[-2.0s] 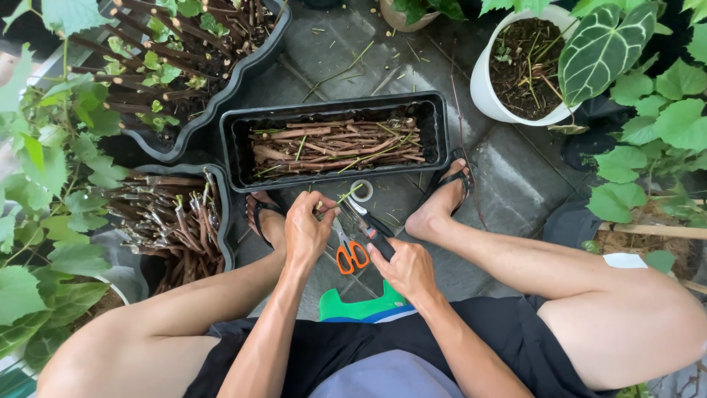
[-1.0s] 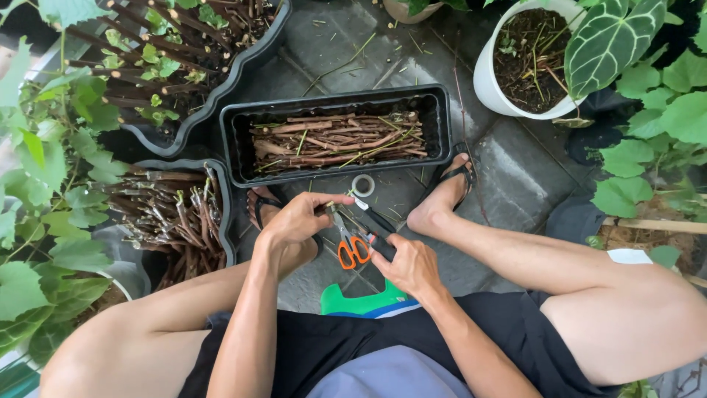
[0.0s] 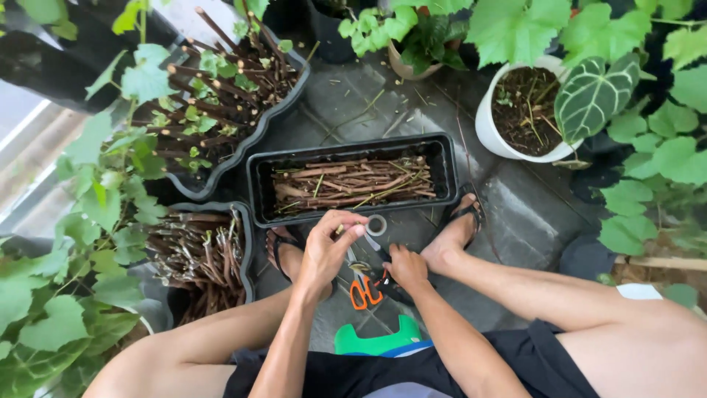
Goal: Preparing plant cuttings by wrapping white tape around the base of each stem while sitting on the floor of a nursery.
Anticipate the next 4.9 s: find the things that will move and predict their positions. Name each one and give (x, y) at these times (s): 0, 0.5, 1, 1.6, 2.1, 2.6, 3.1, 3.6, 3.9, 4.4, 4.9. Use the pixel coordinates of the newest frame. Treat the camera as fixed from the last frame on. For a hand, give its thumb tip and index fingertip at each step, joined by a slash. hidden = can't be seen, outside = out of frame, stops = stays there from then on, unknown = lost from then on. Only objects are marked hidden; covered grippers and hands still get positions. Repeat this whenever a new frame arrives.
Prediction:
black-handled grafting knife: (379, 249) (387, 246) (386, 222) (385, 239) (377, 237) (375, 236) (376, 230) (379, 233) (377, 240) stops
small green shoot: (359, 227) (361, 224) (368, 228) (373, 231) (372, 233) (373, 233) (373, 231) (372, 231) (372, 237) (368, 239) (373, 235)
left hand: (365, 230)/(367, 220) (361, 233)/(361, 212) (364, 235)/(364, 227) (370, 239)/(370, 234) (372, 243)/(369, 238) (376, 244)/(373, 243) (380, 239)/(376, 237) (374, 240)/(372, 235) (370, 240)/(371, 236) (370, 240)/(369, 237) (377, 245)/(373, 242)
right hand: (387, 266)/(394, 251) (390, 251)/(396, 258) (394, 232)/(382, 225) (383, 236)/(374, 229) (381, 238)/(373, 233) (381, 238)/(373, 234) (382, 238)/(370, 229) (387, 239)/(374, 230) (383, 243)/(375, 231) (380, 245)/(370, 230) (380, 243)/(375, 225)

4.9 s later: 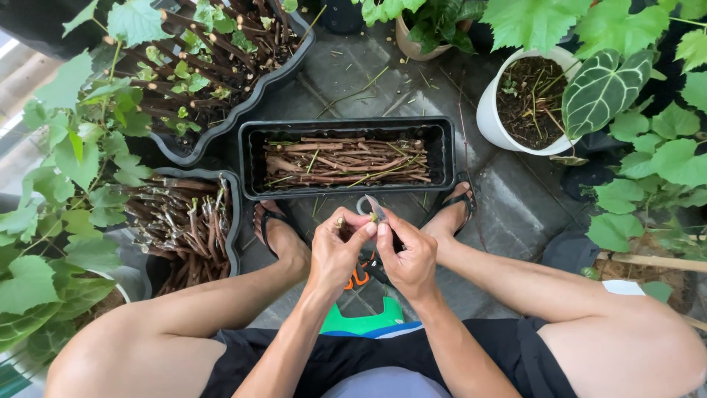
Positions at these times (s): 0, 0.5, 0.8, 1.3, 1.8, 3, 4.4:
black-handled grafting knife: (381, 217) (378, 214) (379, 212) (386, 209) (399, 210) (403, 214) (387, 226)
brown woody stem cutting: (339, 226) (343, 230) (344, 231) (340, 226) (346, 228) (334, 225) (353, 245)
left hand: (376, 229)/(372, 225) (375, 228)/(371, 226) (375, 228)/(371, 225) (374, 223)/(372, 217) (377, 225)/(378, 221) (370, 221)/(363, 207) (371, 230)/(371, 223)

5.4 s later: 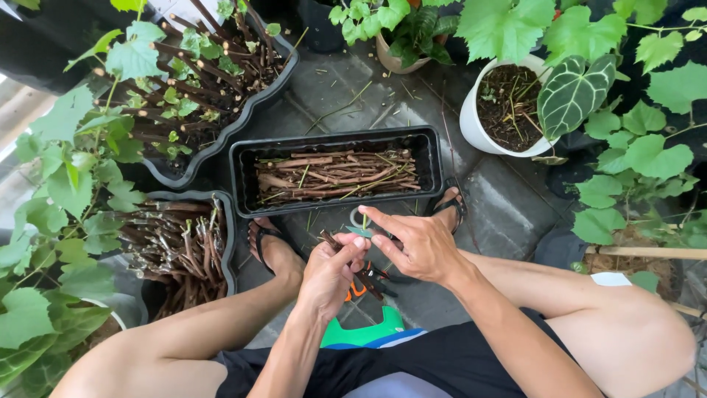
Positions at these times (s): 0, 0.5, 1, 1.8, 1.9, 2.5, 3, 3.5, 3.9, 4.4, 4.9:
black-handled grafting knife: (376, 234) (374, 230) (383, 197) (377, 237) (377, 237) (377, 239) (377, 235) (377, 238) (377, 232) (382, 233) (375, 231)
right hand: (377, 238)/(361, 208) (375, 234)/(361, 211) (396, 207)/(383, 193) (381, 241)/(366, 209) (382, 243)/(366, 211) (382, 246)/(366, 217) (381, 241)/(366, 217) (378, 245)/(364, 215) (379, 239)/(365, 219) (381, 240)/(369, 207) (375, 236)/(362, 214)

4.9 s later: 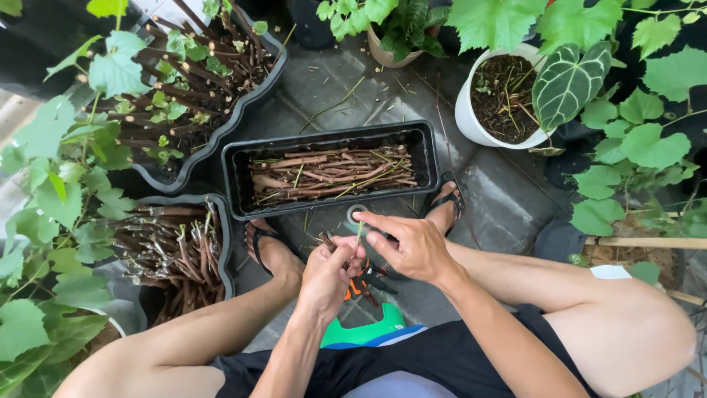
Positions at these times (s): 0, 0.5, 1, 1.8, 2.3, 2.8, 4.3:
black-handled grafting knife: (370, 232) (374, 233) (387, 198) (386, 235) (380, 232) (380, 231) (403, 218)
brown woody stem cutting: (345, 262) (343, 258) (343, 259) (333, 246) (332, 245) (334, 246) (345, 258)
right hand: (370, 238)/(357, 216) (373, 243)/(361, 209) (392, 206)/(383, 191) (387, 226)/(363, 221) (379, 231)/(360, 221) (372, 230)/(357, 217) (374, 235)/(374, 225)

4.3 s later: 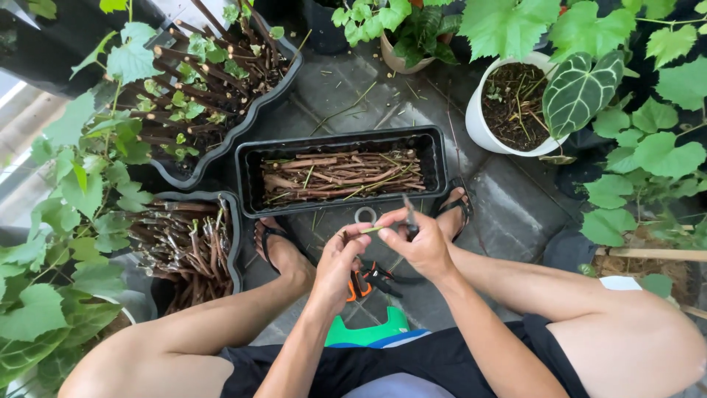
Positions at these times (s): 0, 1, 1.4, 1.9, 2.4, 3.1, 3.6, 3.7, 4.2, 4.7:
black-handled grafting knife: (411, 219) (429, 210) (418, 218) (414, 217) (417, 221) (410, 231) (414, 227) (418, 224) (411, 234) (410, 234)
brown woody stem cutting: (352, 256) (362, 252) (362, 253) (364, 253) stops
left hand: (366, 241)/(369, 228) (375, 246)/(381, 230) (371, 242)/(379, 228) (370, 243)/(381, 230) (367, 244)/(384, 240) (365, 242)/(380, 234) (370, 244)/(384, 239) (370, 244)/(384, 239) (369, 244)/(382, 239) (371, 245)/(382, 245)

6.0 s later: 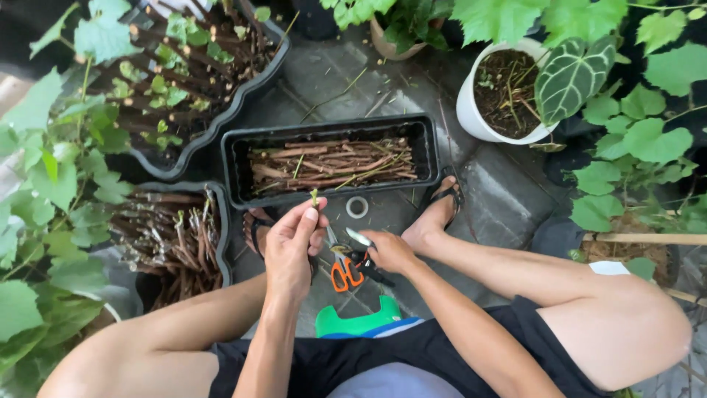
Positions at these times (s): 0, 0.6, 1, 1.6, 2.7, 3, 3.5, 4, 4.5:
roll of white tape: (357, 207) (351, 208) (361, 204) (355, 199) (369, 207) (375, 214) (373, 224) (377, 221) (381, 206)
brown woody stem cutting: (312, 230) (317, 245) (335, 245) (343, 239) (351, 242) (348, 240) (351, 239) (344, 242) (367, 253)
small green shoot: (315, 199) (313, 198) (338, 204) (368, 227) (373, 227) (355, 212) (359, 212) (370, 219) (393, 243)
left hand: (313, 212)/(322, 199) (312, 211)/(322, 200) (340, 217)/(350, 204) (362, 233)/(366, 225) (367, 236)/(371, 228) (351, 226)/(355, 213) (357, 230)/(355, 213) (364, 234)/(362, 227) (383, 249)/(378, 245)
right hand: (372, 251)/(361, 235) (355, 229)/(358, 226) (359, 232)/(366, 215) (373, 216)/(376, 204) (377, 216)/(374, 212) (380, 226)/(378, 215) (372, 235)/(372, 225) (388, 233)/(379, 227) (382, 222)/(387, 214)

